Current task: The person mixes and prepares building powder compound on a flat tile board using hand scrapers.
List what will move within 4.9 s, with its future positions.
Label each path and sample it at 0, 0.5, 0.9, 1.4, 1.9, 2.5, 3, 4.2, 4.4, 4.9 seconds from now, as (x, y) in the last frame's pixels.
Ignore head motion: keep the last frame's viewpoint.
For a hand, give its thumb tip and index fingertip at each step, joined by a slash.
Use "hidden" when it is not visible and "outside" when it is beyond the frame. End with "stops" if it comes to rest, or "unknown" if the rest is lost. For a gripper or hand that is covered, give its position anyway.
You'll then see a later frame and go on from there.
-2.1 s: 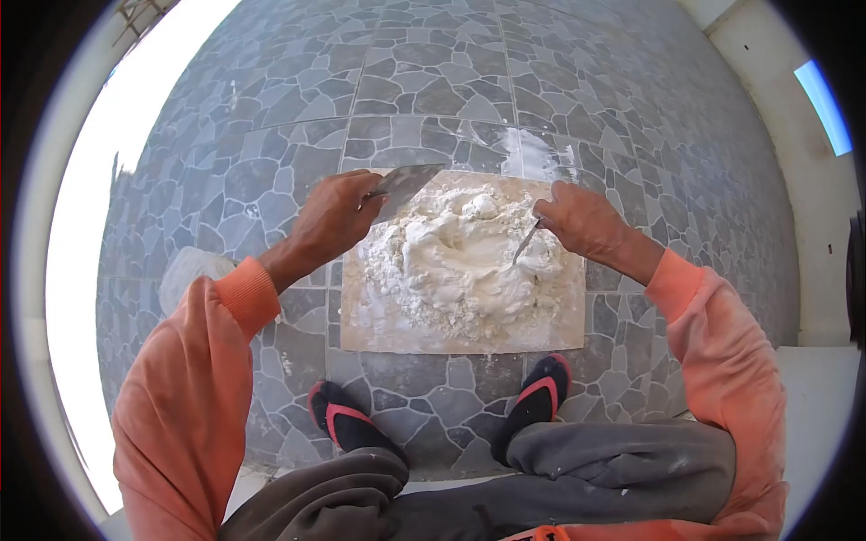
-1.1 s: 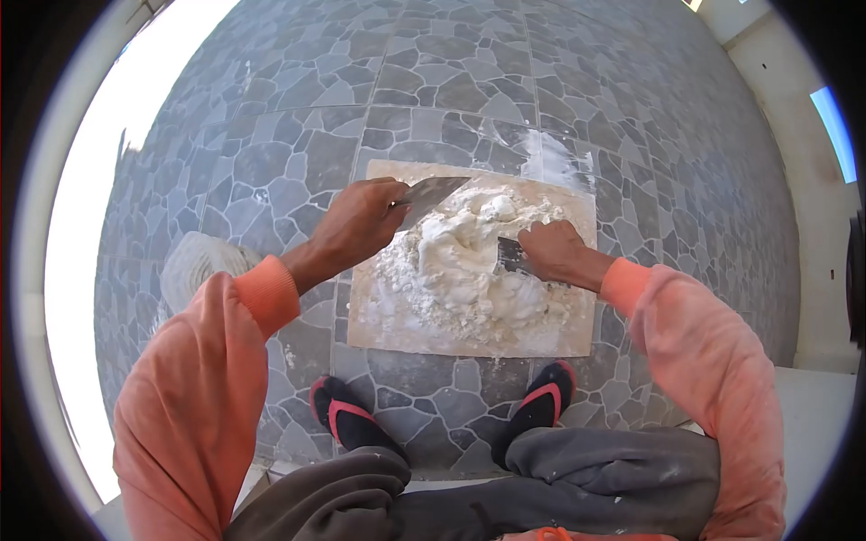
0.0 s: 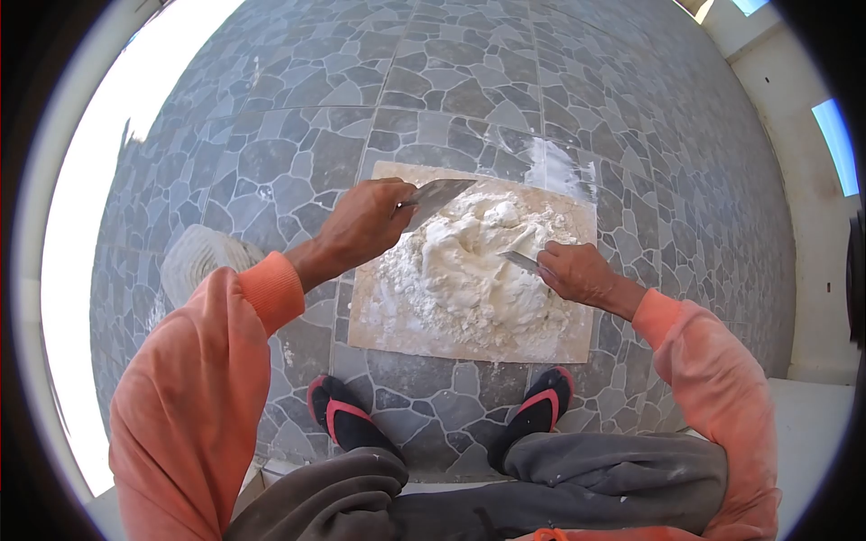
wide gray metal scraper: (434, 197) (439, 195) (440, 198) (440, 195) (460, 199) (451, 198) (452, 197) (427, 185) (422, 188) (411, 177)
shiny steel scraper: (525, 262) (513, 260) (528, 241) (571, 238) (524, 268) (547, 232) (521, 264) (499, 244) (499, 269) (482, 242)
left hand: (411, 209)/(405, 210) (421, 205)/(408, 208) (416, 210)/(408, 212) (423, 206)/(407, 209) (442, 208)/(425, 211) (433, 208)/(419, 210) (433, 207)/(421, 208) (412, 196)/(400, 198) (409, 198)/(395, 200) (394, 185)/(388, 189)
right hand: (542, 271)/(549, 264) (530, 266)/(532, 259) (538, 252)/(546, 244) (568, 237)/(579, 228) (549, 278)/(545, 271) (559, 242)/(565, 232) (539, 266)/(539, 256) (519, 248)/(523, 240) (516, 262)/(520, 257) (482, 235)/(478, 232)

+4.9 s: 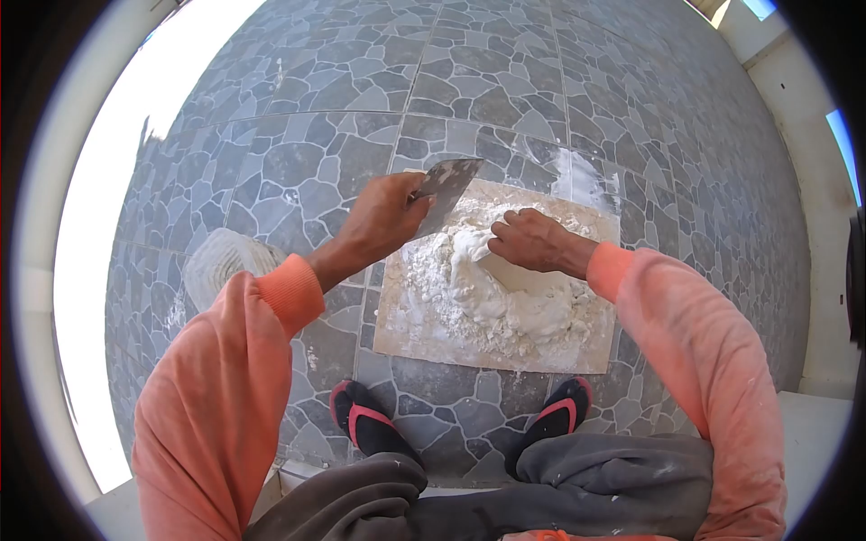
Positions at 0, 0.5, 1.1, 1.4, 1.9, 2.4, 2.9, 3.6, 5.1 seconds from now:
wide gray metal scraper: (445, 191) (430, 188) (434, 208) (455, 205) (479, 238) (496, 245) (555, 253) (596, 240) (540, 250)
shiny steel scraper: (511, 254) (495, 227) (538, 238) (557, 238) (562, 270) (570, 245) (587, 252) (605, 237) (633, 267)
left hand: (429, 198)/(422, 201) (419, 193)/(409, 192) (425, 194)/(414, 193) (452, 192)/(438, 189) (479, 226)/(464, 219) (494, 231)/(485, 223) (555, 240)/(542, 225) (596, 238)/(587, 222) (509, 250)/(518, 243)
right hand: (510, 248)/(507, 244) (497, 226)/(504, 213) (537, 218)/(545, 232) (564, 222)/(572, 195) (580, 249)/(577, 253) (588, 248)/(591, 262) (597, 241)/(596, 261) (605, 238)/(602, 250) (653, 290)/(647, 274)

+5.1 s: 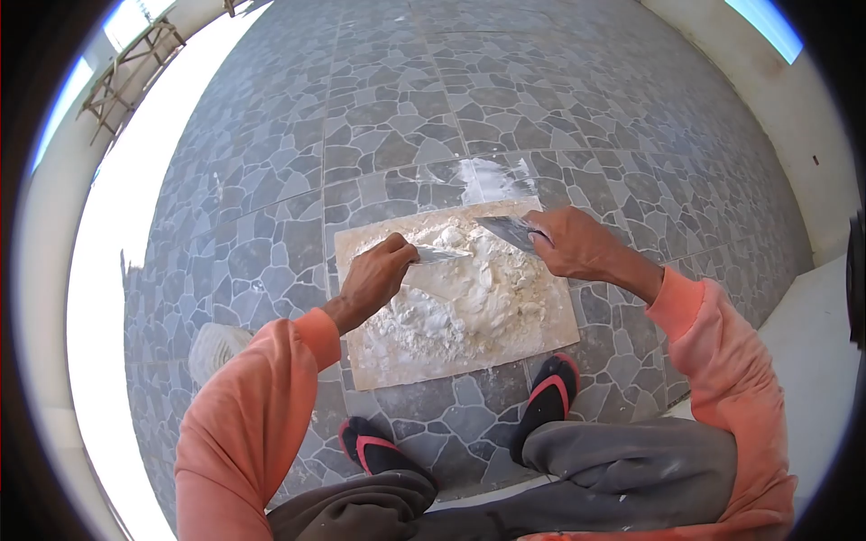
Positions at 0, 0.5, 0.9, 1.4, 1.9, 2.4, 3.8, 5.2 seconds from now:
wide gray metal scraper: (434, 256) (431, 268) (460, 272) (413, 265) (425, 269) (419, 267) (414, 255) (338, 306)
shiny steel scraper: (511, 233) (473, 282) (472, 257) (490, 260) (476, 285) (476, 279) (443, 294) (469, 280)
left hand: (409, 266)/(413, 257) (409, 281)/(422, 272) (425, 282)/(435, 273) (394, 245)/(383, 236) (404, 251)/(411, 257) (401, 245)/(397, 240) (395, 228)/(393, 222) (334, 302)/(341, 277)
right hand: (538, 243)/(532, 232) (519, 293)/(509, 283) (514, 265)/(502, 257) (514, 274)/(502, 259) (507, 313)/(486, 293) (507, 288)/(495, 267) (497, 309)/(485, 297) (501, 283)/(494, 280)

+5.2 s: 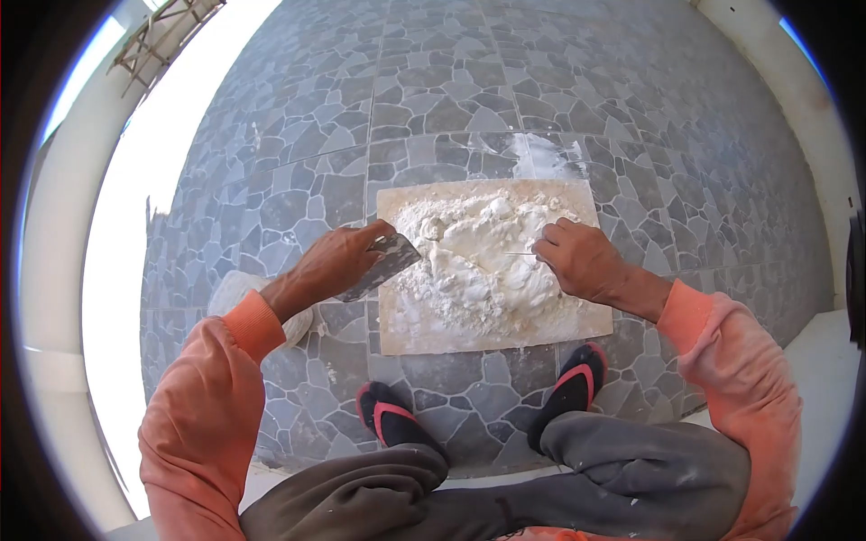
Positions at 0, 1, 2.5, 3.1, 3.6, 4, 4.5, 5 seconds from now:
wide gray metal scraper: (382, 264) (378, 338) (380, 342) (378, 346) (485, 247) (488, 227) (478, 246) (495, 257)
shiny steel scraper: (524, 253) (549, 281) (438, 245) (464, 230) (508, 230) (524, 264) (571, 258) (515, 231)
left hand: (378, 258)/(388, 233) (367, 324)/(364, 306) (369, 331)/(361, 310) (366, 330)/(359, 323) (471, 234)/(458, 222) (489, 218)/(478, 201) (459, 261)/(470, 257) (468, 273)/(478, 269)
right hand: (556, 261)/(549, 256) (552, 294)/(561, 283) (441, 214)/(445, 221) (472, 212)/(469, 211) (506, 241)/(508, 239) (542, 258)/(545, 258) (599, 278)/(588, 259) (556, 245)/(540, 235)

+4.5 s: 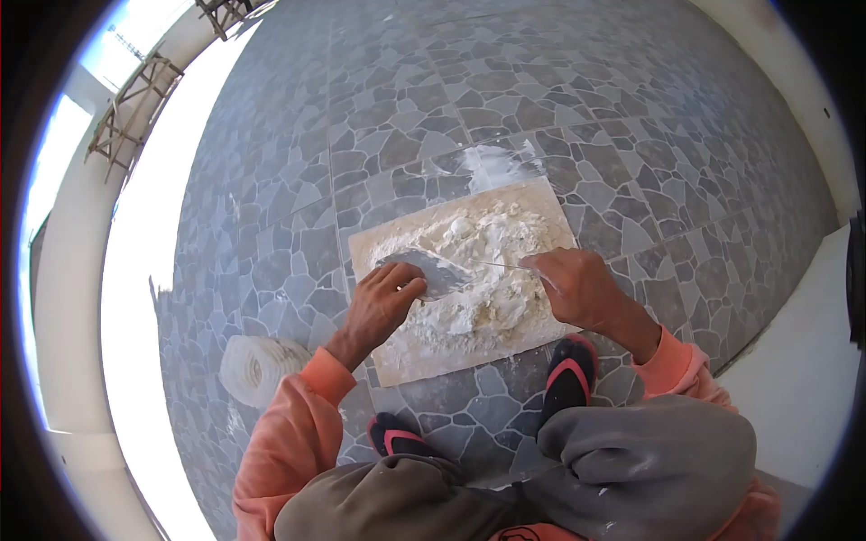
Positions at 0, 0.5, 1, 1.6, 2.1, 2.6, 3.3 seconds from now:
wide gray metal scraper: (426, 275) (435, 284) (361, 289) (358, 374) (366, 376) stops
shiny steel scraper: (511, 266) (460, 252) (462, 258) (473, 284) (473, 254) (491, 276) (530, 236)
translucent plastic water jug: (264, 371) (264, 371) (264, 371) (264, 371) (264, 371) (262, 369) (270, 349)
left hand: (412, 293)/(418, 288) (413, 304)/(417, 300) (346, 281)/(342, 279) (346, 364)/(347, 359) (297, 387)/(277, 378) (267, 398)/(256, 392) (263, 387)/(246, 384)
right hand: (546, 279)/(529, 263) (504, 255)/(485, 249) (489, 266)/(477, 259) (502, 287)/(482, 278) (504, 244)/(487, 241) (514, 268)/(503, 267) (555, 238)/(546, 227)

